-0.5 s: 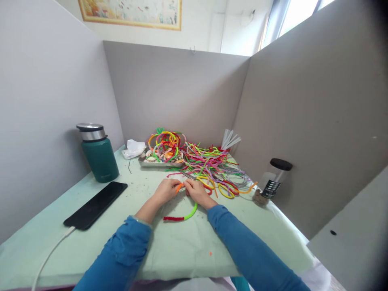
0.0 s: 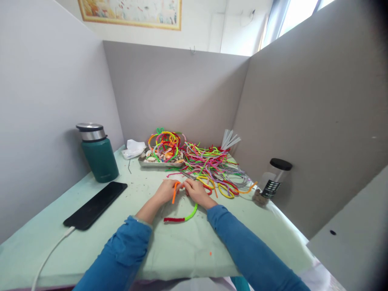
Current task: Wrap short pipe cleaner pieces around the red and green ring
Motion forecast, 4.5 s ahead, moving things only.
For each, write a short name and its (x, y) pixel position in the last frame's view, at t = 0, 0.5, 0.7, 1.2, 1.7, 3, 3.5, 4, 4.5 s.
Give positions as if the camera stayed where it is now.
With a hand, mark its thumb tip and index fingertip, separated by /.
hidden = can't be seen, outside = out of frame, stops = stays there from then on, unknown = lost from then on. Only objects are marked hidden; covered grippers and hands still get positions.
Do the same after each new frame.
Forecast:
short orange pipe cleaner: (175, 190) (173, 188) (172, 188) (173, 186) (173, 185) (171, 181) (171, 179) (173, 176) (173, 176)
left hand: (183, 184)/(179, 193) (181, 184)/(179, 193) (181, 184)/(179, 190) (181, 185)/(179, 191) (181, 184)/(178, 193) (180, 182)/(177, 193) (180, 181)/(178, 190) (181, 178)/(180, 184) (179, 183)/(181, 183)

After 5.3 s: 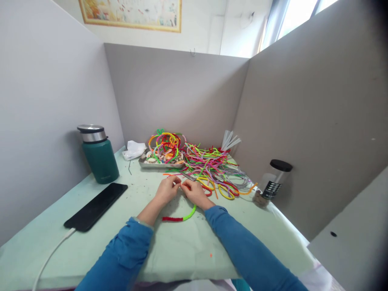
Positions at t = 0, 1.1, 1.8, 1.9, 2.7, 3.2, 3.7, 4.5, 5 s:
short orange pipe cleaner: (173, 177) (172, 179) (180, 188) (180, 189) stops
left hand: (178, 185)/(181, 182) (179, 186)/(182, 185) (179, 186)/(181, 188) (180, 186)/(181, 189) (181, 186)/(179, 194) (183, 185)/(180, 195) (178, 188)/(181, 192) (179, 188)/(180, 188) (179, 187)/(181, 187)

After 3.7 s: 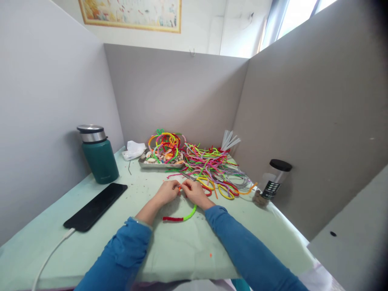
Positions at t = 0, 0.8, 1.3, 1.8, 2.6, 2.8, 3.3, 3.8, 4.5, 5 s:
short orange pipe cleaner: (180, 189) (179, 192) (179, 192) (176, 192) (176, 192) (174, 184) (173, 182) stops

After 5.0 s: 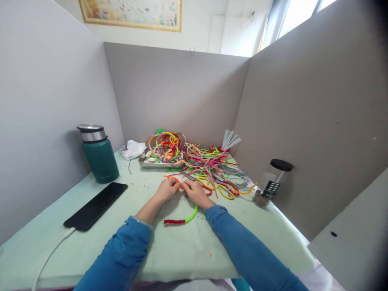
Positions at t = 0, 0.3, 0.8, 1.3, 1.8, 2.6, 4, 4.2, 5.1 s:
left hand: (180, 183)/(178, 192) (181, 183)/(179, 192) (180, 183)/(178, 191) (181, 183)/(178, 192) (184, 183)/(178, 191) (184, 183)/(176, 190) (181, 180)/(176, 190) (181, 179)/(178, 187) (181, 183)/(182, 183)

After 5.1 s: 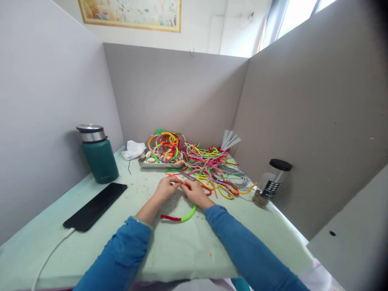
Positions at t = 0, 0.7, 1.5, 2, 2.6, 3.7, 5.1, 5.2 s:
short orange pipe cleaner: (174, 178) (174, 179) (180, 188) (181, 190) (181, 189) (177, 194) stops
left hand: (180, 184)/(181, 183) (180, 186)/(183, 184) (180, 186)/(182, 188) (181, 187)/(180, 192) (181, 186)/(181, 190) (184, 185)/(179, 191) (182, 190)/(182, 192) (182, 192)/(182, 192)

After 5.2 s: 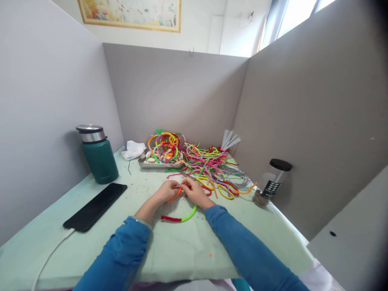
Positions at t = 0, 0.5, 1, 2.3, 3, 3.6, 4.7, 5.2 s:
short orange pipe cleaner: (176, 195) (178, 194) (179, 193) (179, 192) (179, 190) (177, 187) (176, 180) (176, 180)

